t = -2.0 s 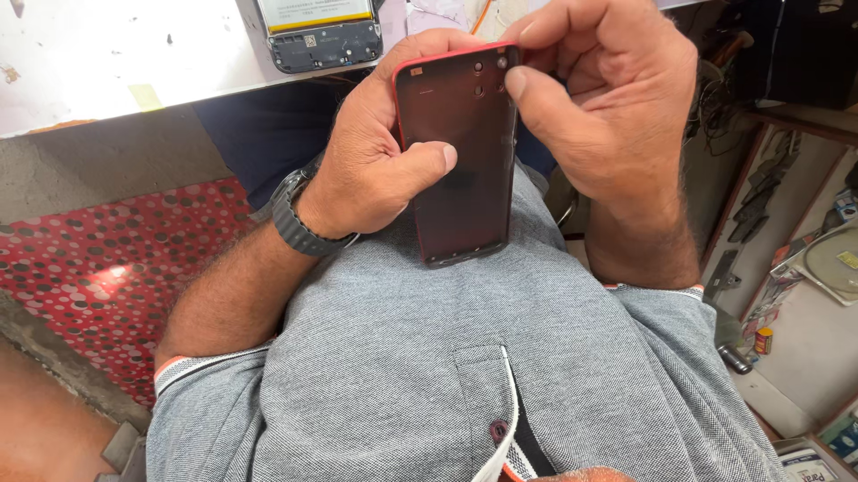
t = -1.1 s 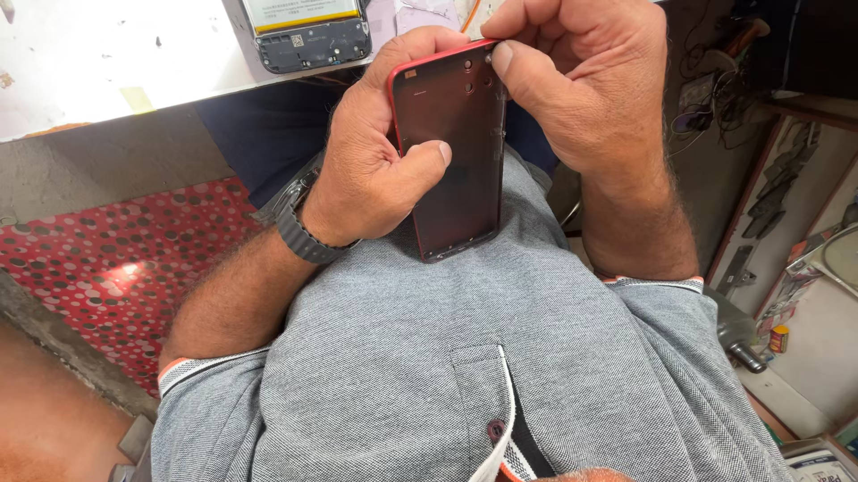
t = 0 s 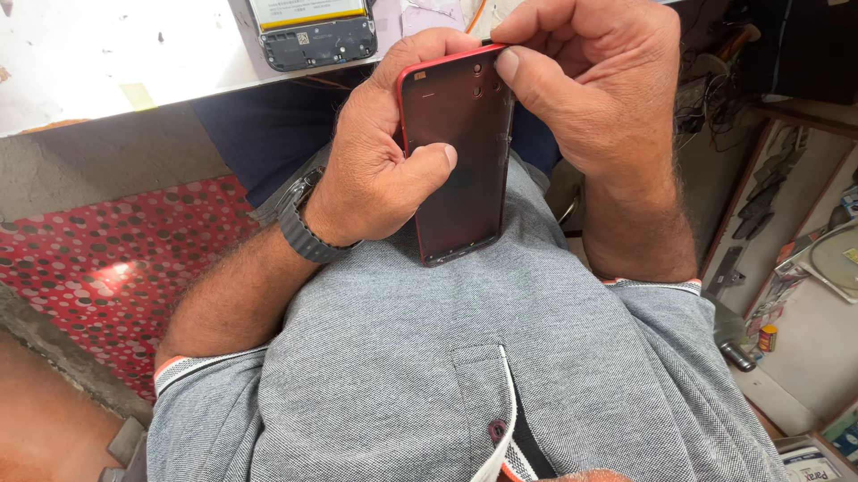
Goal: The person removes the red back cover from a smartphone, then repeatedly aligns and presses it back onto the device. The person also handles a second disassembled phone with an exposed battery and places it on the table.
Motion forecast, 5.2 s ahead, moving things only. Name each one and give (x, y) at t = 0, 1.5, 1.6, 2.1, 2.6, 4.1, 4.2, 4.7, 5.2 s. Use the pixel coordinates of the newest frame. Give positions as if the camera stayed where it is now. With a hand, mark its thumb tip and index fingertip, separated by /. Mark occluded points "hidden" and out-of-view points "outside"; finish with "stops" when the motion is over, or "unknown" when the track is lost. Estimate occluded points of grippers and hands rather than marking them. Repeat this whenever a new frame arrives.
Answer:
red phone back cover: (456, 154) (426, 30) (423, 34) (430, 87) (429, 45) outside outside outside outside
left hand: (438, 153)/(463, 61) outside outside outside outside outside outside outside outside
right hand: (505, 48)/(508, 37) outside outside outside outside outside outside outside outside

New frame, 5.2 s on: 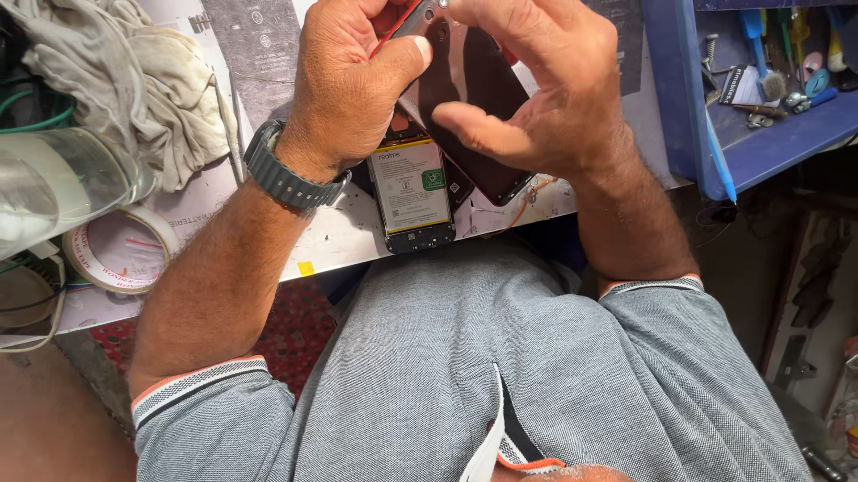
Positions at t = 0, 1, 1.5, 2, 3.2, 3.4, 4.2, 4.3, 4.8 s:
red phone back cover: (463, 94) (546, 54) (547, 54) (550, 51) (553, 56) (552, 54) (551, 57) (551, 57) (490, 53)
left hand: (422, 49)/(451, 2) (444, 9)/outside (451, 20)/(449, 7) (458, 22)/(458, 4) (467, 41)/(464, 30) (466, 40)/(464, 35) (462, 38)/(463, 24) (463, 38)/(464, 24) outside
right hand: (439, 105)/(466, 15) (625, 8)/(483, 21) (630, 3)/(480, 24) (637, 18)/(483, 26) (652, 34)/(489, 47) (650, 34)/(486, 45) (651, 48)/(486, 40) (653, 49)/(485, 32) (471, 129)/outside

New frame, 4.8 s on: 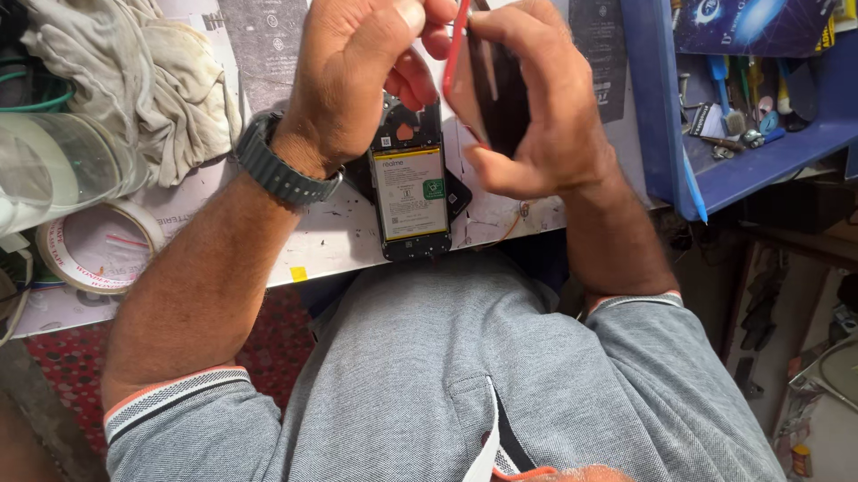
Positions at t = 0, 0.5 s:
red phone back cover: (485, 80) (452, 91)
left hand: (410, 13)/(450, 23) (426, 29)/(430, 34)
right hand: (463, 149)/(487, 27) (447, 124)/(463, 47)

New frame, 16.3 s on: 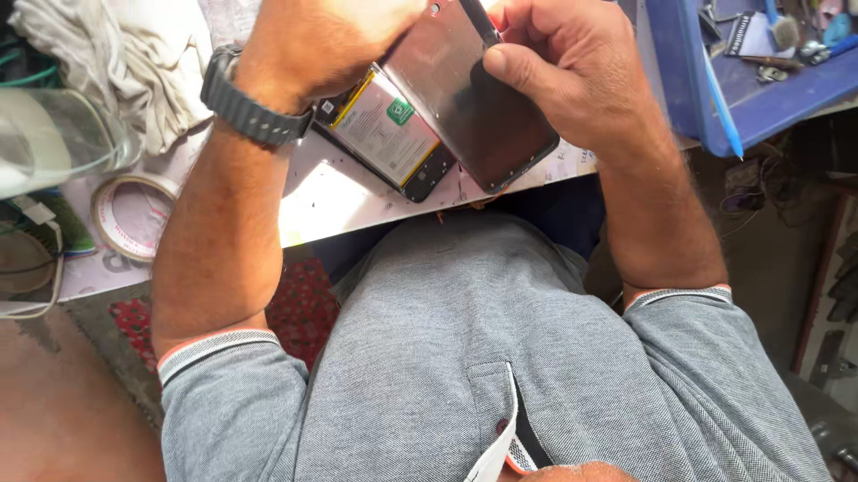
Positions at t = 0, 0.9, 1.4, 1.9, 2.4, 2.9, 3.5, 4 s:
red phone back cover: (466, 91) (453, 107) (457, 102) (455, 99) (459, 91) (464, 78) stops
right hand: (488, 59)/(492, 46) (481, 113)/(466, 81) (489, 104)/(475, 79) (492, 100)/(478, 78) (488, 88)/(475, 57) (484, 79)/(471, 54) (488, 78)/(478, 58) (483, 76)/(471, 46)

